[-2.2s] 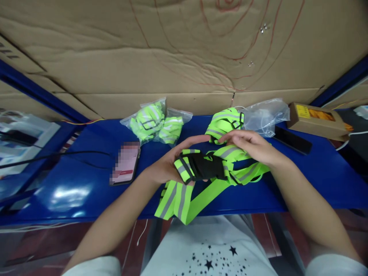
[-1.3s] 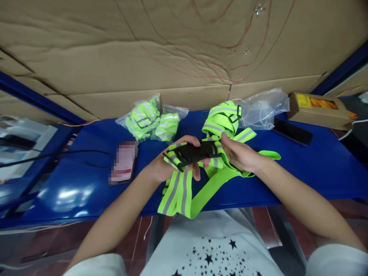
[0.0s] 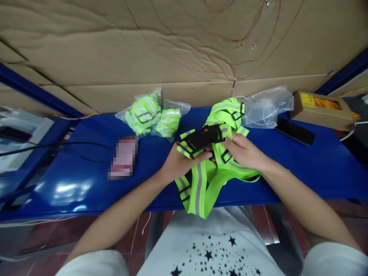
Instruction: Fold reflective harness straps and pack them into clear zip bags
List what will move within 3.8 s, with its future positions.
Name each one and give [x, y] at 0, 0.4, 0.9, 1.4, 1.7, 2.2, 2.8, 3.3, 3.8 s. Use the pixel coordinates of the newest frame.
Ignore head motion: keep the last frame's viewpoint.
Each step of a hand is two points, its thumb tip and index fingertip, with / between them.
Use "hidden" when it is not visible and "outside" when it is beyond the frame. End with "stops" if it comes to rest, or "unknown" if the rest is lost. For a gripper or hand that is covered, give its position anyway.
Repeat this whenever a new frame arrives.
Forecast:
neon green reflective harness with black buckle: [208, 157] [203, 159] [194, 153] [179, 140] [177, 141] [178, 158] [188, 144] [208, 173] [211, 180]
left hand: [213, 153]/[210, 149] [215, 159]/[211, 146] [187, 129]/[185, 122] [152, 110]/[152, 107] [155, 118]/[158, 118] [164, 147]/[165, 144] [166, 117]/[165, 113] [212, 163]/[208, 149] [216, 181]/[211, 165]
right hand: [219, 138]/[208, 143] [210, 144]/[197, 131] [217, 171]/[207, 163] [219, 167]/[209, 160] [222, 165]/[216, 154] [207, 174]/[195, 155] [222, 166]/[218, 166] [211, 169]/[201, 138] [214, 172]/[208, 153]

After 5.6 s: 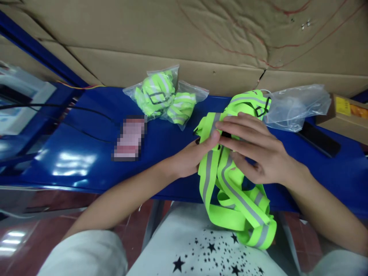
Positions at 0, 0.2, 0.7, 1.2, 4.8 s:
neon green reflective harness with black buckle: [223, 165] [227, 158] [231, 156] [232, 161] [307, 96]
left hand: [219, 129]/[236, 129] [233, 145]/[241, 143] [237, 160]/[240, 147] [231, 154]/[245, 154] [220, 144]/[223, 133]
right hand: [232, 157]/[215, 144] [237, 154]/[247, 106] [224, 159]/[218, 135] [228, 154]/[222, 135] unknown

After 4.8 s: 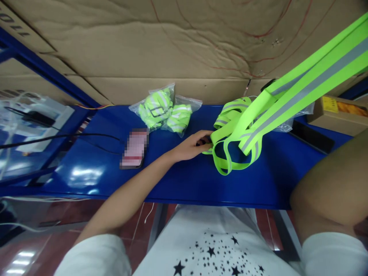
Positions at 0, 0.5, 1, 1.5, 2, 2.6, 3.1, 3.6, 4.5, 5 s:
neon green reflective harness with black buckle: [282, 100] [280, 104] [226, 80] [205, 134] [217, 172] [220, 172] [220, 170] [213, 167] [221, 160] [218, 155]
left hand: [213, 148]/[216, 138] [205, 140]/[200, 135] [189, 150]/[197, 103] [215, 153]/[227, 150] [210, 138]/[230, 166] [225, 163]/[230, 157] [220, 160]/[223, 154] [215, 146]/[217, 132] [218, 147]/[227, 147] [209, 142]/[221, 138]

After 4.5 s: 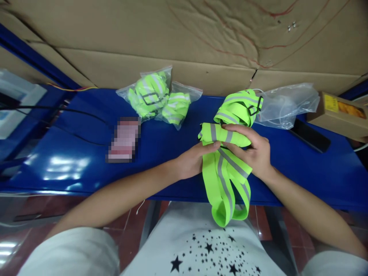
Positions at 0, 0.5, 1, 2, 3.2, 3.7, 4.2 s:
neon green reflective harness with black buckle: [223, 157] [220, 152] [206, 138] [182, 119] [207, 132] [207, 130] [210, 130]
left hand: [223, 143]/[230, 143] [212, 137]/[224, 132] [185, 110]/[213, 112] [148, 88]/[186, 91] [203, 120]/[210, 109] [194, 118]/[206, 109] [197, 119]/[209, 111]
right hand: [226, 143]/[224, 129] [228, 147]/[222, 125] [222, 146]/[206, 146] [216, 170]/[213, 171] [217, 163]/[221, 159] [219, 159]/[212, 158] [224, 146]/[229, 140]

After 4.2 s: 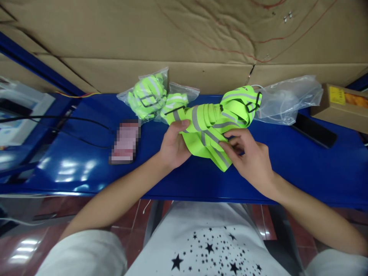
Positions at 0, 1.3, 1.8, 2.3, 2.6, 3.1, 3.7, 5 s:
neon green reflective harness with black buckle: [206, 129] [220, 145] [212, 148] [209, 153] [208, 152] [211, 147] [219, 149] [218, 152]
left hand: [190, 118]/[204, 110] [220, 154]/[224, 147] [227, 163]/[223, 155] [220, 158]/[225, 149] [225, 172]/[229, 157] [217, 143]/[223, 141] [222, 157]/[224, 137] [220, 156]/[224, 142]
right hand: [221, 145]/[226, 139] [219, 146]/[229, 125] [214, 150]/[223, 138] [221, 163]/[218, 160] [227, 159]/[220, 159] [226, 156]/[218, 142] [221, 151]/[217, 134] [203, 178]/[198, 155]

